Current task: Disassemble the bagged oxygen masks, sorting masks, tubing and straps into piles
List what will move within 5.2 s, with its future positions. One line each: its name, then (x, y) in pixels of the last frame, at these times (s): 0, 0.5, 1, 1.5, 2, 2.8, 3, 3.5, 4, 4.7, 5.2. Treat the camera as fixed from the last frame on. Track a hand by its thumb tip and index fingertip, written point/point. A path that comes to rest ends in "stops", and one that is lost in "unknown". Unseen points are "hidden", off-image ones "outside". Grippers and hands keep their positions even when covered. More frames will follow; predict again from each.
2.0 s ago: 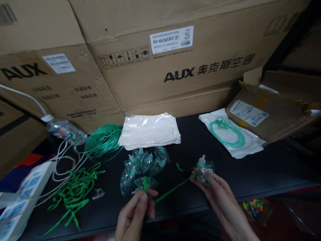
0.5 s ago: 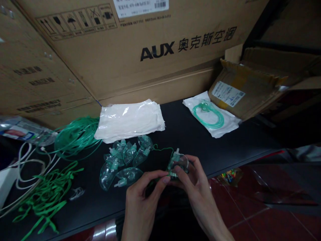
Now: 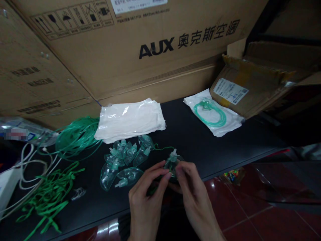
clear green oxygen mask: (174, 167) (173, 165) (170, 167) (167, 171) (164, 170) (164, 169) (162, 169) (160, 168) (159, 168) (160, 169) (162, 170)
green elastic strap: (170, 148) (168, 148) (169, 150) (189, 159) (188, 155) (189, 156) (189, 156) (189, 157) (190, 158) (189, 159) (189, 156)
left hand: (166, 175)/(169, 173) (165, 183)/(173, 174) (163, 179)/(164, 175) (159, 172)/(158, 175) (159, 175)/(158, 171) (160, 177)/(159, 178) (160, 179)/(161, 180) (159, 184)/(163, 184) (159, 186)/(163, 186) (158, 183)/(162, 182) (158, 182)/(163, 180)
right hand: (178, 171)/(174, 169) (169, 173)/(166, 175) (167, 173)/(164, 179) (180, 172)/(175, 170) (166, 174)/(165, 175) (166, 175)/(164, 178) (166, 176)/(164, 178) (165, 177)/(162, 178) (166, 180)/(164, 181) (165, 173)/(165, 178) (165, 170)/(164, 172)

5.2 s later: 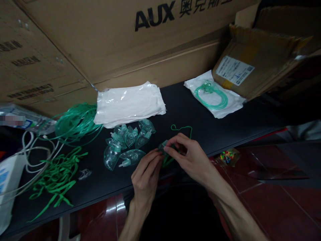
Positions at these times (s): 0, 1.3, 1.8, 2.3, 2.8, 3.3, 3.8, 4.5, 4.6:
clear green oxygen mask: (163, 149) (160, 155) (158, 154) (166, 155) (165, 156) (161, 155) (160, 157) (166, 152) (164, 153)
green elastic strap: (190, 135) (180, 152) (173, 159) (172, 164) (183, 160) (185, 155) (190, 159) (193, 166) (194, 170)
left hand: (160, 160)/(164, 158) (159, 159)/(159, 157) (157, 158)/(161, 154) (158, 158)/(165, 157) (157, 158)/(160, 154) (155, 157)/(155, 156) (159, 159)/(158, 147) (164, 155)/(174, 145) (164, 151)/(170, 144)
right hand: (166, 149)/(165, 151) (187, 135)/(184, 134) (163, 147)/(161, 150) (169, 141)/(166, 148) (181, 122)/(179, 121) (181, 120)/(181, 123) (202, 136)/(196, 129) (205, 151)/(200, 144) (213, 152)/(207, 149)

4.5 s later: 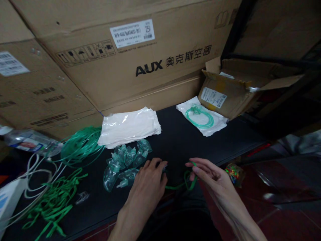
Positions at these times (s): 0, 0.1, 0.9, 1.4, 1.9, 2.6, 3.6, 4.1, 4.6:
clear green oxygen mask: (161, 171) (160, 171) (155, 193) hidden hidden outside outside outside hidden
green elastic strap: (185, 183) (184, 186) (163, 200) (166, 238) (159, 234) outside outside (142, 230) (142, 214)
left hand: (160, 173)/(169, 163) (160, 169)/(166, 162) (154, 184)/(155, 182) unknown
right hand: (193, 168)/(190, 161) (198, 167)/(195, 166) (180, 198)/(178, 204) (172, 206)/(167, 203) (202, 215)/(197, 206) (200, 208)/(198, 204) (166, 210)/(149, 201) (145, 227)/(137, 228) (155, 240)/(143, 239)

